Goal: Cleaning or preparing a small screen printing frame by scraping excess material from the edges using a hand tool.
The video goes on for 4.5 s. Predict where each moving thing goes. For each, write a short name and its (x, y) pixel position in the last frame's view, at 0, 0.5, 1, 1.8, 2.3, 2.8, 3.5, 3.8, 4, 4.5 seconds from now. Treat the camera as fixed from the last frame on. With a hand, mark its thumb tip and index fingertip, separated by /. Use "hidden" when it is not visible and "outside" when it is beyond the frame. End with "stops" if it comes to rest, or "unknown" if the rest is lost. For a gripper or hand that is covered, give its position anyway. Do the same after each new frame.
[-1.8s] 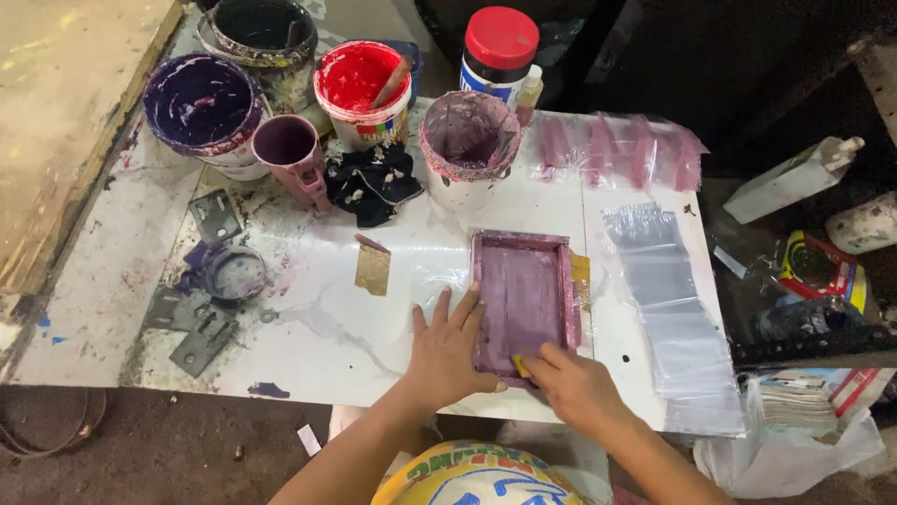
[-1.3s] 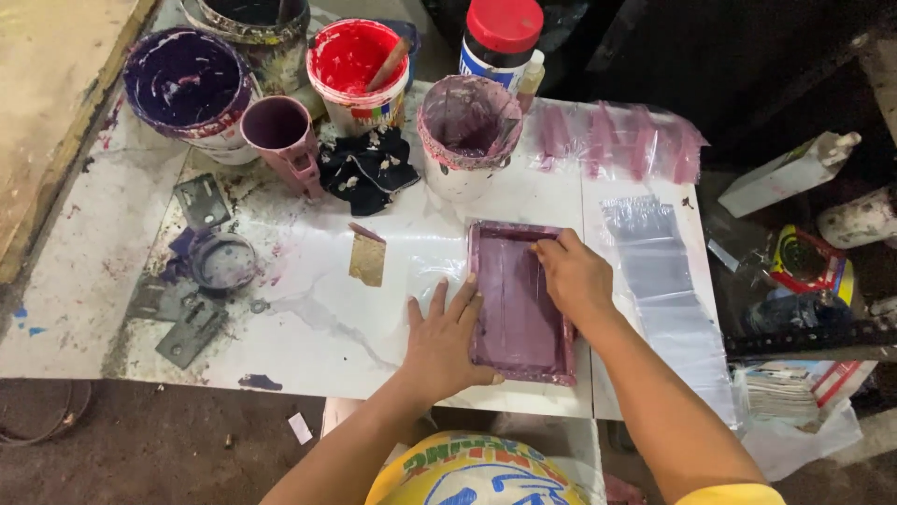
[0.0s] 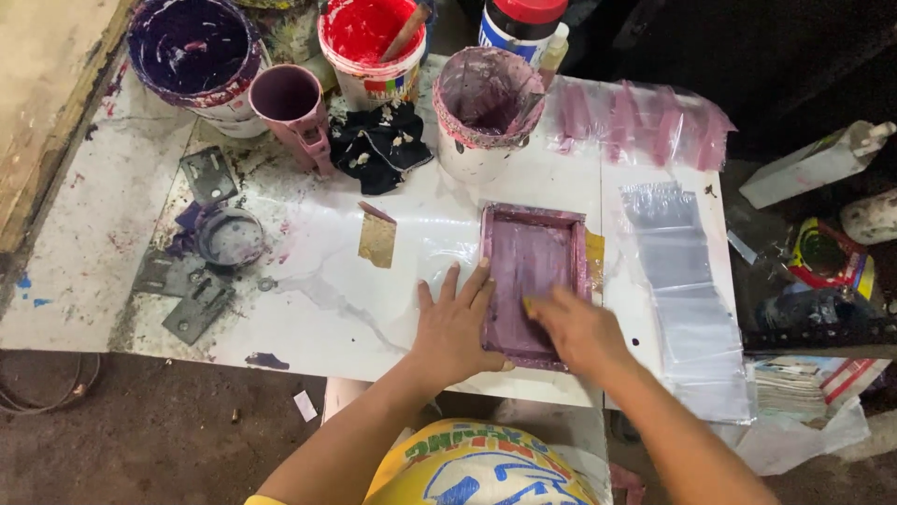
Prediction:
small yellow squeegee: (533, 306) (528, 256) (518, 273) (535, 224) (531, 340) (533, 226) (540, 315) (533, 225) (536, 251) hidden
right hand: (541, 313)/(532, 313) (535, 264)/(533, 262) (527, 277)/(521, 276) (540, 229)/(538, 225) (543, 347)/(536, 346) (538, 230)/(535, 228) (541, 312)/(535, 310) (541, 230)/(539, 226) (539, 256)/(534, 254) (547, 300)/(542, 294)

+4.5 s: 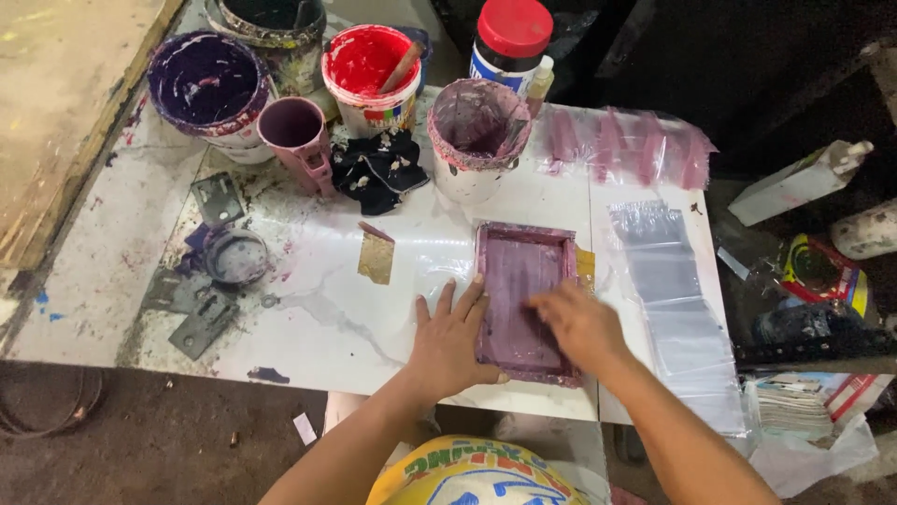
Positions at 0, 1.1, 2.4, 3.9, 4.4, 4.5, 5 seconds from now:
small yellow squeegee: hidden (516, 361) (518, 350) (525, 369) (532, 370) stops
left hand: (502, 373)/(486, 297) (508, 373)/(485, 295) (508, 372)/(487, 294) (500, 349)/(488, 296) (467, 332)/(446, 281) (451, 332)/(430, 286) (457, 330)/(435, 281)
right hand: (539, 309)/(534, 304) (540, 373)/(520, 361) (530, 352)/(521, 344) (531, 390)/(528, 362) (604, 346)/(610, 322) (603, 347)/(611, 322) (598, 343)/(605, 317)

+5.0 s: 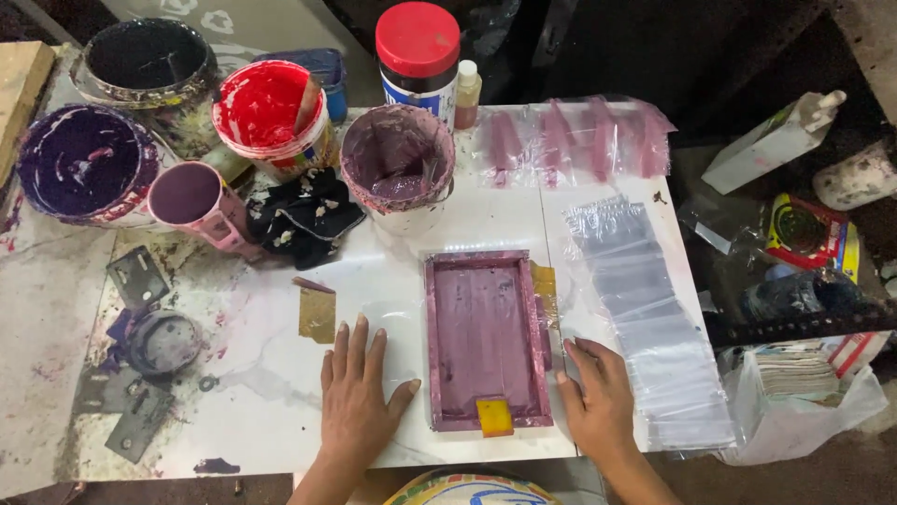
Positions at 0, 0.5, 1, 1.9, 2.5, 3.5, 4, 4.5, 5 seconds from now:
small ink-stained screen printing frame: (485, 339) (485, 339) (485, 339) (487, 337) (485, 337) (483, 336) (412, 359) (432, 367) (430, 376)
small yellow squeegee: (493, 417) (493, 417) (493, 417) (493, 417) (489, 416) (481, 419) (420, 445) (442, 453) (439, 468)
left hand: (413, 381)/(381, 332) (403, 373)/(382, 350) (433, 362)/(423, 348) (437, 347)/(430, 350) (433, 345)/(429, 353) (427, 343)/(425, 352) (356, 376)/(351, 386) (377, 391)/(367, 396) (372, 398)/(366, 399)
right hand: (563, 373)/(568, 343) (561, 371)/(568, 343) (563, 370)/(565, 344) (560, 369)/(560, 350) (561, 370)/(559, 350) (560, 369)/(559, 351) (567, 364)/(570, 337) (502, 419)/(514, 416) (575, 353)/(563, 329)

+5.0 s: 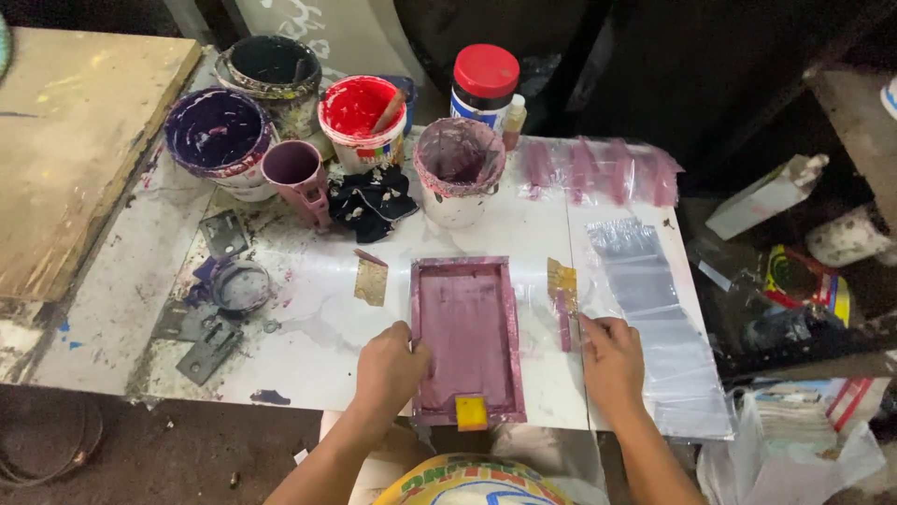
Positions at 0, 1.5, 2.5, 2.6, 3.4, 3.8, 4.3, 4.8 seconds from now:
small ink-stained screen printing frame: (465, 339) (500, 334) (547, 332) (547, 333) (543, 334) (533, 337) (520, 335) (491, 335)
small yellow squeegee: (471, 412) (505, 407) (555, 406) (557, 409) (553, 407) (544, 409) (531, 409) (501, 407)
left hand: (417, 347)/(410, 351) (456, 335)/(450, 338) (402, 312)/(397, 294) (395, 314)/(396, 290) (440, 345)/(420, 316) (420, 331)/(397, 310) (404, 328)/(387, 317) (398, 329)/(397, 310)
right hand: (592, 338)/(582, 316) (550, 375)/(568, 388) (594, 375)/(605, 383) (595, 376)/(605, 383) (590, 376)/(602, 385) (581, 375)/(592, 384) (569, 374)/(579, 380) (540, 370)/(547, 383)

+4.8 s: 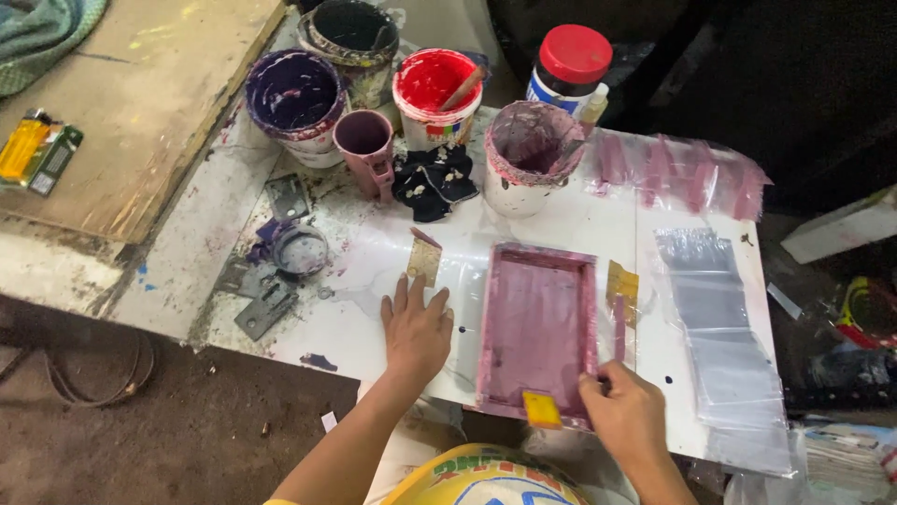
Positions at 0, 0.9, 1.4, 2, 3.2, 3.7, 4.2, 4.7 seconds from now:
small ink-stained screen printing frame: (538, 334) (511, 319) (511, 317) (513, 314) stops
small yellow squeegee: (541, 408) (509, 385) (508, 381) (510, 377) stops
right hand: (588, 378)/(593, 392) (552, 360)/(563, 373) (549, 356)/(559, 369) (551, 353)/(560, 362) (552, 349)/(562, 362) (550, 348)/(562, 365) (550, 350)/(559, 358) (549, 350)/(558, 357)

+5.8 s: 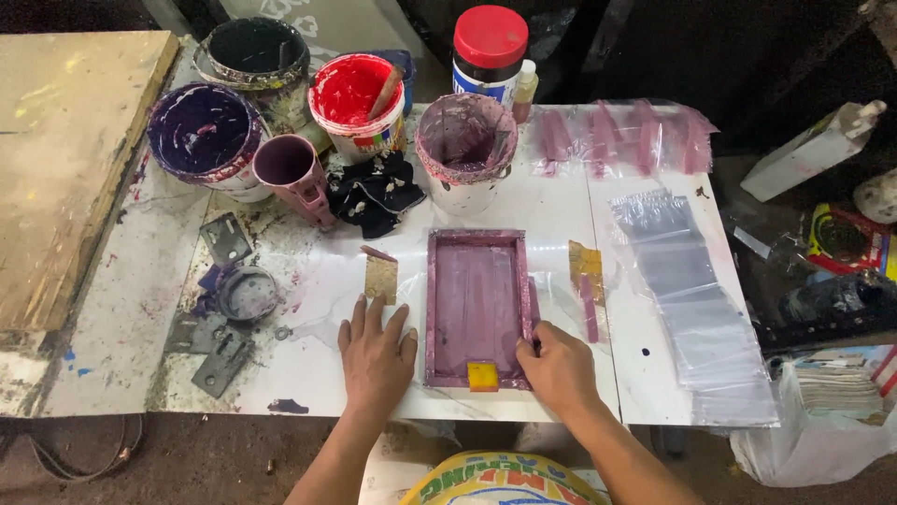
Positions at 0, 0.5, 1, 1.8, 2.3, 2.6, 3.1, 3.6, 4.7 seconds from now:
left hand: (410, 332)/(407, 311) (409, 331)/(405, 307) (434, 358)/(422, 322) (462, 375)/(435, 320) (456, 368)/(433, 322) (456, 365)/(434, 323) (448, 357)/(436, 323) (455, 368)/(436, 327) (458, 386)/(432, 327)
right hand: (521, 346)/(533, 352) (520, 344)/(533, 351) (553, 376)/(552, 370) (528, 396)/(537, 362) (527, 393)/(534, 360) (526, 398)/(533, 364) (525, 392)/(532, 360) (525, 394)/(532, 360) (481, 372)/(476, 358)

